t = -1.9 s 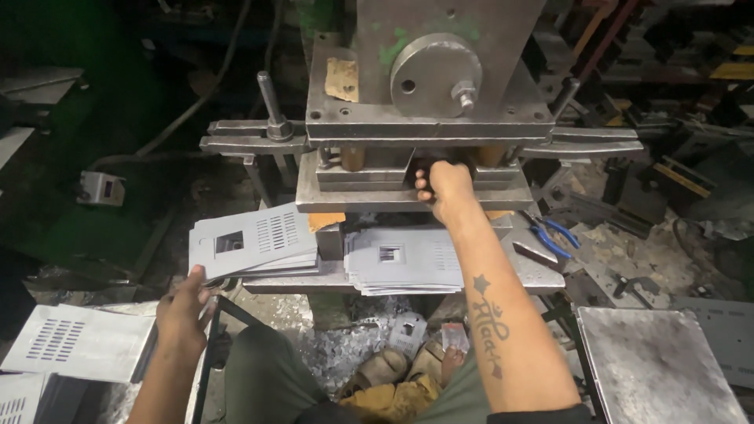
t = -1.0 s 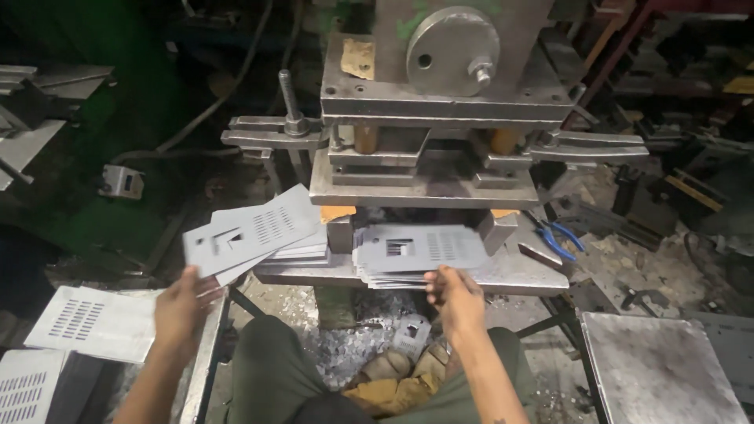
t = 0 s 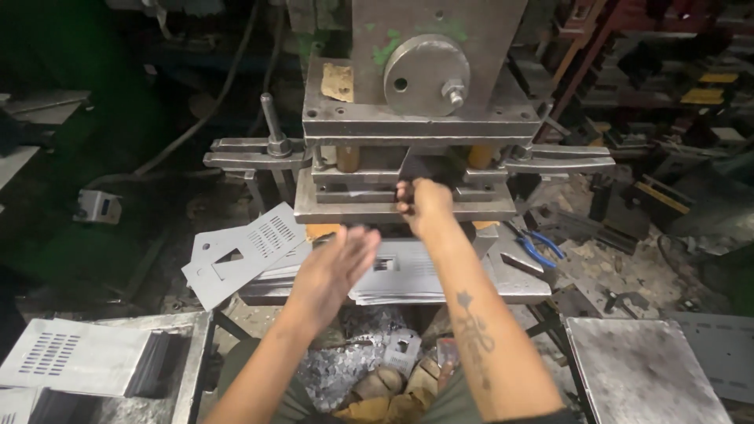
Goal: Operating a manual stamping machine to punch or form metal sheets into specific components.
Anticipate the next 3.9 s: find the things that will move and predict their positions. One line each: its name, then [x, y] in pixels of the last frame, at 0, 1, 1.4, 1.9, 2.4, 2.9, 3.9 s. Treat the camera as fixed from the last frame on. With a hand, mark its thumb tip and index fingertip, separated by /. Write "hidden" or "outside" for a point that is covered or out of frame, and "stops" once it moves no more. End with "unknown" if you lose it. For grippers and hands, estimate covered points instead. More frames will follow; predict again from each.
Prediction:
grey slotted metal plate: [431, 172] [435, 175] [430, 174] [433, 172] [428, 177] [415, 233] [404, 255]
grey slotted metal plate: [245, 256] [245, 256] [245, 256] [245, 256] [244, 258] [211, 268] [431, 168]
left hand: [340, 230]/[360, 228] [288, 346]/[303, 342] [266, 344]/[281, 341] [187, 318]/[219, 318] [192, 305]/[205, 304] [142, 318]/[154, 314] [329, 242]/[348, 236]
right hand: [419, 182]/[407, 183] [427, 185]/[421, 175] [430, 189]/[424, 175] [424, 189]/[417, 185] [426, 185]/[416, 177] [435, 261]/[429, 260] [425, 181]/[415, 177]

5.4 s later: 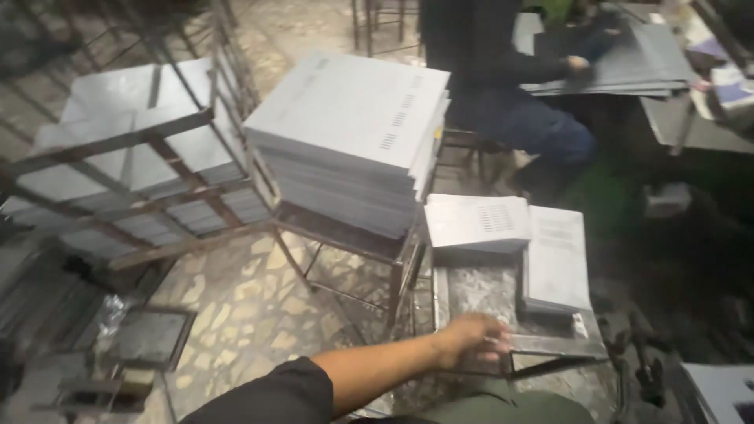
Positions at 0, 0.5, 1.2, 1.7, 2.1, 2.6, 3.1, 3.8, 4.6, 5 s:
left hand: [500, 331]/[508, 331] [443, 280]/[448, 281] [653, 399]/[665, 408] outside outside outside [603, 410]/[607, 418] [674, 363]/[646, 360] outside outside

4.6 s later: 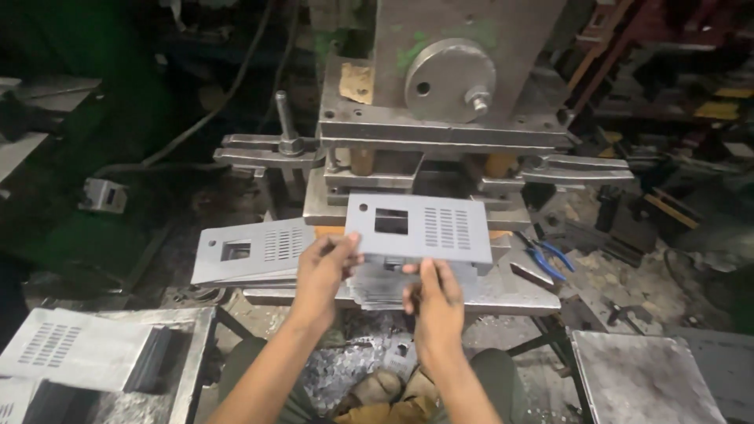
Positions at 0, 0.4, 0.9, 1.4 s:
grey slotted metal plate: [418, 228] [448, 181] stops
left hand: [349, 240]/[351, 247] [329, 255]/[348, 266] [207, 332]/[215, 337] [199, 255]/[200, 277]
right hand: [427, 265]/[418, 263] [437, 197]/[427, 190] stops

